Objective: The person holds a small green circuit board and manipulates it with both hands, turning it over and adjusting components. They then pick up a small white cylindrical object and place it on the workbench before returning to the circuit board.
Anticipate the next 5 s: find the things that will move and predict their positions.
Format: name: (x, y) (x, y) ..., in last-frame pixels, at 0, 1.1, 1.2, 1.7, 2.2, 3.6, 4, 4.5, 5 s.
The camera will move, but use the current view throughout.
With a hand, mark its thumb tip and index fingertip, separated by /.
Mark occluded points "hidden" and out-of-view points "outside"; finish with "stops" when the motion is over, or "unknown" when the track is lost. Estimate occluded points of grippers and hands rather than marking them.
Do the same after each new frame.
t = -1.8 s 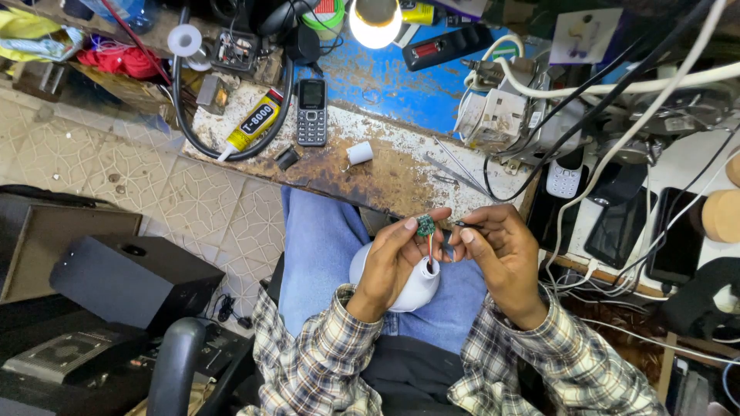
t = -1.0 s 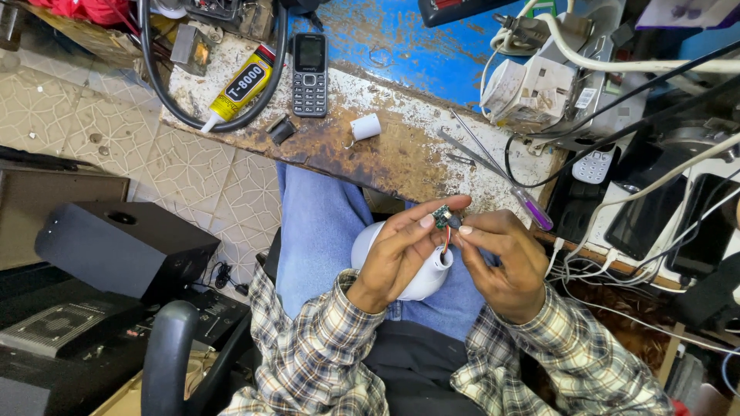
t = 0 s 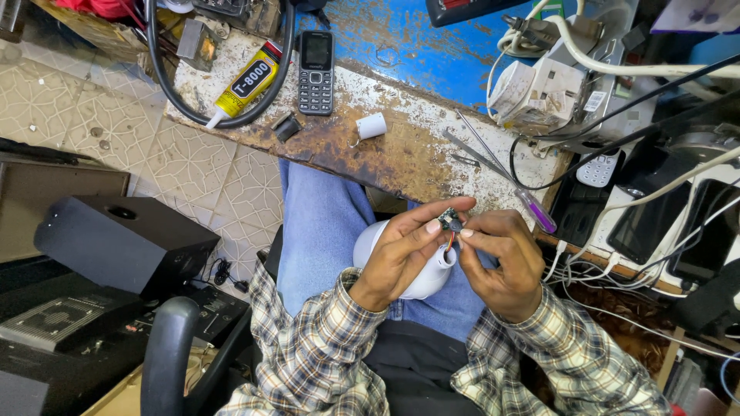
right hand: (460, 230)/(462, 228) (462, 225)/(467, 219) (462, 227)/(469, 219) (457, 231)/(465, 228) (454, 235)/(459, 231) (452, 224)/(458, 228) (478, 226)/(476, 221) (483, 220)/(481, 221) (483, 225)/(482, 223)

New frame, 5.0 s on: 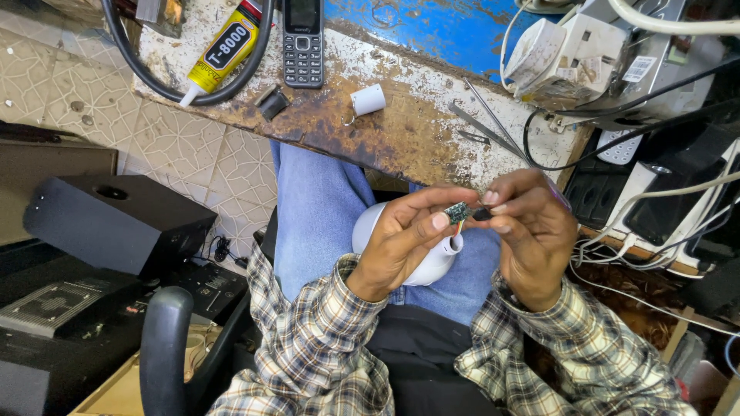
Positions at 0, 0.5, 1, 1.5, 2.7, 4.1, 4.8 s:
small green circuit board: (457, 213) (455, 213) (459, 214) (460, 214) (458, 211) (466, 225) (452, 222)
white LED bulb housing: (407, 246) (405, 246) (406, 246) (407, 245) (410, 247) (410, 264) (415, 262)
black cable plug: (482, 214) (473, 228) (474, 223) (474, 223) (472, 222) hidden hidden
left hand: (443, 219)/(467, 194) (451, 222)/(473, 195) (453, 224)/(473, 194) (455, 225)/(472, 193) (454, 222)/(473, 190) (462, 233)/(473, 198) (454, 237)/(456, 201)
right hand: (497, 217)/(495, 213) (476, 232)/(483, 234) (480, 229)/(485, 227) (478, 226)/(486, 226) (474, 231)/(476, 229) (472, 249)/(481, 237) (492, 242)/(488, 228)

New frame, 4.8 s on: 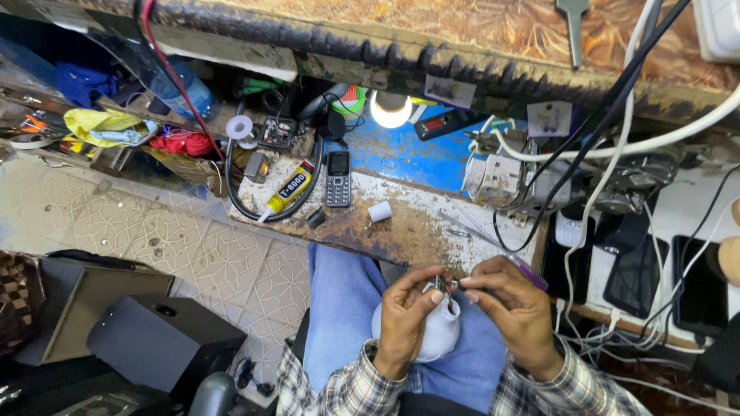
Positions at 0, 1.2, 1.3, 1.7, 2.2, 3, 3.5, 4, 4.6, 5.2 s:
small green circuit board: (439, 283) (420, 305) (422, 304) (423, 303) (427, 303) (432, 300) stops
white LED bulb housing: (422, 328) (416, 299) stops
left hand: (442, 293)/(441, 269) (425, 318)/(405, 295) (425, 321)/(402, 295) (428, 320)/(392, 291) (431, 321)/(390, 288) (433, 320)/(402, 287) (435, 321)/(406, 291) (436, 322)/(407, 294) (434, 317)/(411, 294) (432, 314)/(414, 297)
right hand: (469, 294)/(463, 283) (451, 297)/(438, 301) (449, 298)/(438, 300) (446, 297)/(437, 296) (444, 299)/(436, 296) (448, 302)/(443, 298) (446, 307)/(443, 300) stops

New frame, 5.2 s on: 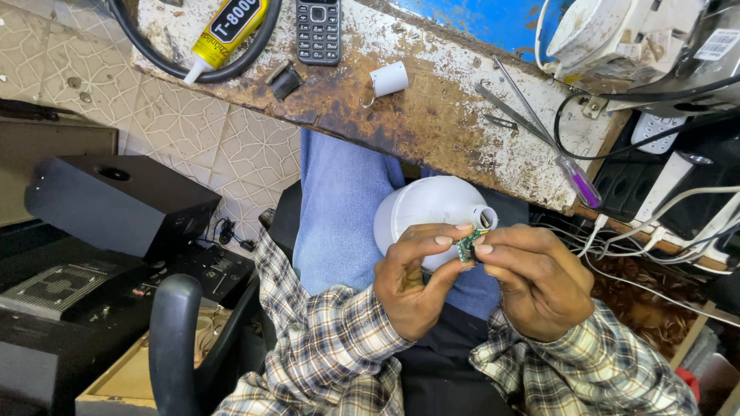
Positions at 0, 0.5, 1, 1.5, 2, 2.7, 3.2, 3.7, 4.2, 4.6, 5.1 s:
left hand: (465, 264)/(445, 244) (465, 263)/(444, 243) (465, 263)/(442, 242) (463, 261)/(440, 242) (466, 263)/(441, 241) (467, 262)/(452, 246) (468, 261)/(454, 245) (471, 262)/(457, 245) (469, 261)/(457, 245) (467, 261)/(457, 245) (471, 256)/(461, 240)
right hand: (489, 267)/(486, 250) (492, 266)/(486, 250) (499, 255)/(487, 242) (497, 254)/(486, 242) (492, 261)/(488, 245) (489, 265)/(485, 249) (484, 264)/(485, 247) (480, 262)/(483, 244) (483, 258)/(482, 243) (487, 258)/(482, 243) (476, 259)/(472, 246)

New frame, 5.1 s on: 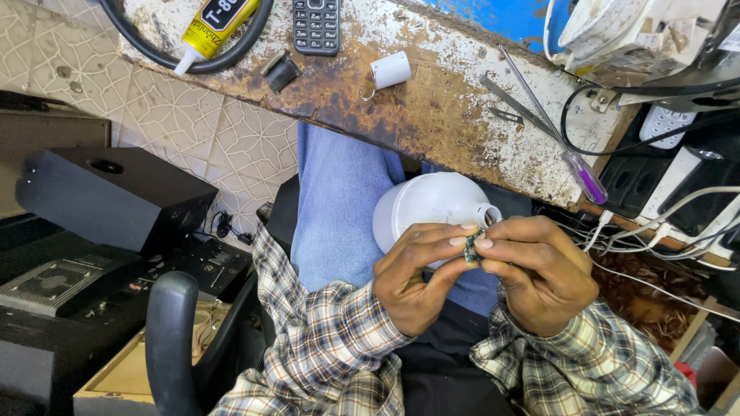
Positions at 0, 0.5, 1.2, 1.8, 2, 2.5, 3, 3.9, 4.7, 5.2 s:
small green circuit board: (472, 247) (471, 247) (471, 247) (470, 247) (468, 248) (467, 243) (471, 239) (521, 224) (516, 223) (506, 241)
black cable plug: hidden hidden hidden hidden hidden (487, 248) (484, 238) (531, 218) (528, 218) (520, 242)
left hand: (475, 257)/(465, 240) (474, 257)/(464, 241) (473, 257)/(465, 241) (473, 257)/(466, 241) (472, 257)/(465, 241) (469, 252)/(459, 234) (477, 250)/(464, 225) (536, 233)/(535, 197) (525, 239)/(525, 201) (508, 256)/(510, 225)
right hand: (480, 259)/(475, 245) (480, 260)/(477, 247) (480, 259)/(475, 244) (479, 257)/(474, 242) (479, 257)/(474, 242) (479, 258)/(473, 227) (493, 245)/(490, 228) (541, 215)/(530, 209) (540, 219)/(533, 207) (533, 248)/(533, 234)

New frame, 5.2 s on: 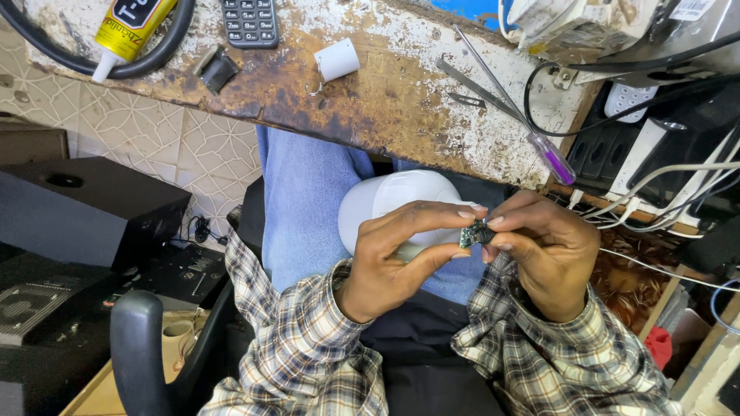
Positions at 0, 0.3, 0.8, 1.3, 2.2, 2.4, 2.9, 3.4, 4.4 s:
small green circuit board: (469, 235) (469, 234) (471, 240) (468, 227) (502, 219) stops
black cable plug: (484, 233) (484, 233) (483, 235) (501, 232) hidden hidden hidden hidden hidden
tiny metal connector: hidden hidden hidden hidden (411, 210) (413, 209) (442, 243) (452, 254) (434, 254)
small dark metal blade: (466, 101) (466, 101) (466, 101) (466, 101) (466, 101) hidden hidden hidden (446, 256)
left hand: (468, 253)/(468, 220) (467, 255)/(466, 219) (470, 259)/(467, 223) (466, 246)/(460, 210) (414, 215)/(429, 187) (412, 211)/(430, 183) (443, 248)/(460, 222) (454, 252)/(471, 231) (417, 252)/(440, 231)
right hand: (498, 240)/(497, 224) (498, 236)/(492, 222) (498, 232)/(487, 224) (512, 223)/(501, 223) (538, 179)/(531, 164) (486, 123)/(472, 106) (472, 119)/(455, 106) (470, 129)/(453, 119) (458, 273)/(461, 252)

